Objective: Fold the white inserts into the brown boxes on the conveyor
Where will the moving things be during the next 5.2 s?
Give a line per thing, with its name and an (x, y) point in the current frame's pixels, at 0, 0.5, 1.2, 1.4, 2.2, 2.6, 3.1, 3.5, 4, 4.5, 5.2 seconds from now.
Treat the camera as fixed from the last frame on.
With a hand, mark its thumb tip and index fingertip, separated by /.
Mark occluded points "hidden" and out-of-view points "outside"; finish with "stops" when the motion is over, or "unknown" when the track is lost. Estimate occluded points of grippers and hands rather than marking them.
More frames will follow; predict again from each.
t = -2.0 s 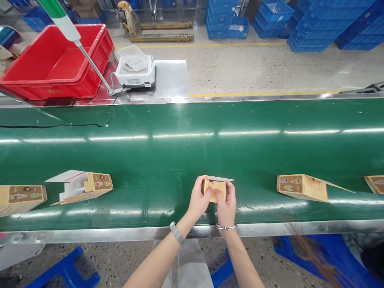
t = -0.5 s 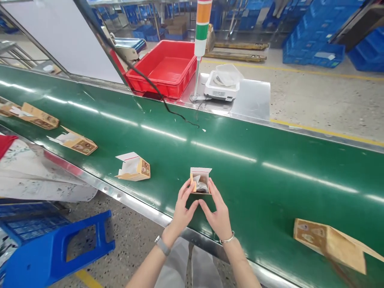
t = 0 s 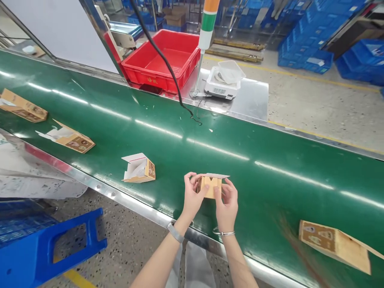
brown carton with white insert: (211, 186) (221, 190) (239, 200) (309, 228) stops
brown carton with white insert: (139, 170) (139, 170) (139, 170) (139, 170) (181, 192) (191, 197) (196, 199) (212, 203) (230, 208) (249, 213) (268, 222)
left hand: (209, 184)/(202, 177) (223, 189)/(218, 179) (224, 218)/(228, 212) (167, 214)/(156, 208) (183, 201)/(191, 194) (191, 208)/(209, 202) (198, 213)/(209, 205) (200, 222)/(200, 205) (217, 207)/(214, 201) (237, 212)/(230, 197) (252, 242)/(260, 231)
right hand: (218, 187)/(221, 183) (223, 188)/(228, 181) (242, 218)/(249, 205) (208, 220)/(214, 201) (193, 202)/(197, 182) (203, 207)/(209, 188) (209, 210)/(210, 195) (219, 215)/(221, 200) (230, 212)/(234, 202) (239, 209)/(240, 200) (260, 244)/(261, 232)

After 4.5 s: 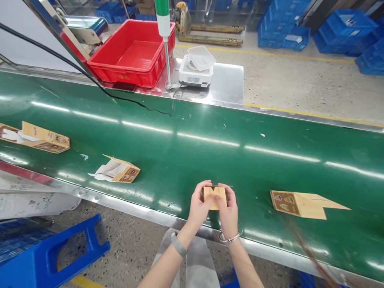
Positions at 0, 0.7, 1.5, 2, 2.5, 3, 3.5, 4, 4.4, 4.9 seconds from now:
brown carton with white insert: (214, 197) (230, 202) (214, 216) stops
brown carton with white insert: (118, 171) (118, 171) (167, 182) (185, 186) (192, 190) (203, 192) (246, 203) stops
brown carton with white insert: (44, 138) (44, 138) (44, 138) (44, 138) (44, 138) (44, 138) (87, 159) (142, 184) (159, 188) (177, 189)
left hand: (215, 197)/(209, 185) (229, 222)/(235, 211) (158, 193)/(160, 188) (173, 184)/(167, 173) (179, 205)/(175, 178) (190, 203)/(191, 197) (106, 166)/(85, 155) (180, 203)/(161, 188) (179, 201)/(186, 185) (182, 201)/(196, 197)
right hand: (218, 194)/(220, 186) (237, 223)/(237, 212) (164, 193)/(162, 187) (175, 185)/(181, 173) (179, 197)/(188, 179) (195, 201)/(191, 188) (197, 218)/(207, 209) (170, 202)/(183, 180) (185, 204)/(192, 187) (192, 200)/(200, 183)

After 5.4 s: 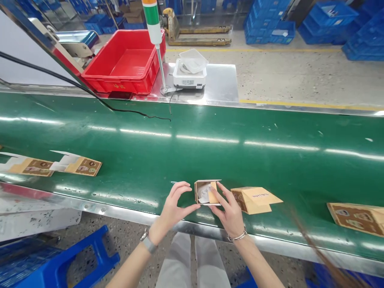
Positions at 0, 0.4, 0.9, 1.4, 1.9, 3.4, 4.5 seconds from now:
brown carton with white insert: (207, 192) (222, 193) (236, 195) (247, 195) (260, 197) outside outside
brown carton with white insert: (80, 165) (80, 165) (80, 165) (80, 165) (80, 165) (143, 174) (214, 186)
left hand: (200, 206)/(196, 191) (211, 207)/(209, 189) (227, 209)/(225, 199) (238, 192)/(232, 183) (258, 208)/(246, 182) (151, 182)/(133, 179) (211, 200)/(207, 186)
right hand: (211, 202)/(211, 188) (221, 204)/(220, 188) (232, 206)/(230, 191) (242, 191)/(241, 184) (254, 192)/(254, 185) (208, 211)/(205, 197) (214, 194)/(213, 182)

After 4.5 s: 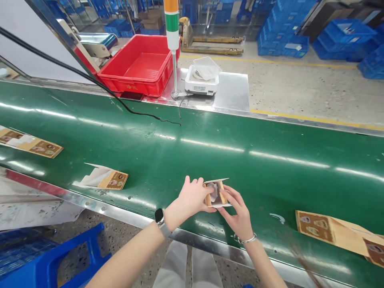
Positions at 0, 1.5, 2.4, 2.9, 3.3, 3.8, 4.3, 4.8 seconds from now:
brown carton with white insert: (216, 194) (262, 201) (285, 205) (301, 208) (315, 211) (316, 212) (327, 220) (339, 224)
left hand: (215, 209)/(211, 194) (251, 198)/(243, 186) (278, 203)/(265, 192) (294, 203)/(278, 195) (316, 230)/(291, 191) (303, 229)/(306, 194) (310, 234)/(320, 207) (330, 233)/(344, 223)
right hand: (218, 204)/(218, 190) (259, 194)/(250, 188) (280, 205)/(271, 198) (294, 200)/(287, 191) (313, 209)/(298, 193) (304, 221)/(301, 198) (320, 218)/(313, 202) (318, 233)/(319, 215)

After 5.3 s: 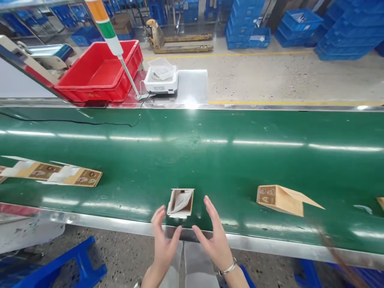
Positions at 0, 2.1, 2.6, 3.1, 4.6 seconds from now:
brown carton with white insert: (181, 203) (234, 205) (260, 214) stops
brown carton with white insert: (78, 176) (78, 176) (78, 176) (149, 191) (174, 190)
left hand: (177, 227)/(166, 213) (239, 223)/(241, 213) (138, 199)/(112, 188) (166, 205)/(146, 194) (187, 208)/(181, 177)
right hand: (200, 224)/(209, 201) (245, 222)/(242, 209) unknown

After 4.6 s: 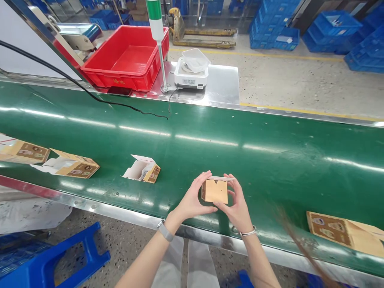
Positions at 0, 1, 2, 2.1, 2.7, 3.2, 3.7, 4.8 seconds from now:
brown carton with white insert: (216, 190) (269, 205) stops
brown carton with white insert: (143, 170) (169, 175) (192, 182) (194, 183) (208, 187) (219, 188) (232, 190) (257, 195)
left hand: (220, 210)/(213, 176) (163, 189)/(156, 178) (194, 194)/(195, 181) (196, 194)/(196, 180) (210, 200)/(213, 185) (216, 186)/(201, 171) (230, 190)/(224, 177) unknown
right hand: (215, 197)/(226, 177) (216, 211)/(221, 195) (197, 194)/(195, 181) (199, 194)/(197, 181) (212, 199)/(212, 184) (224, 189)/(229, 177) (234, 189)/(235, 180) (265, 195)/(260, 187)

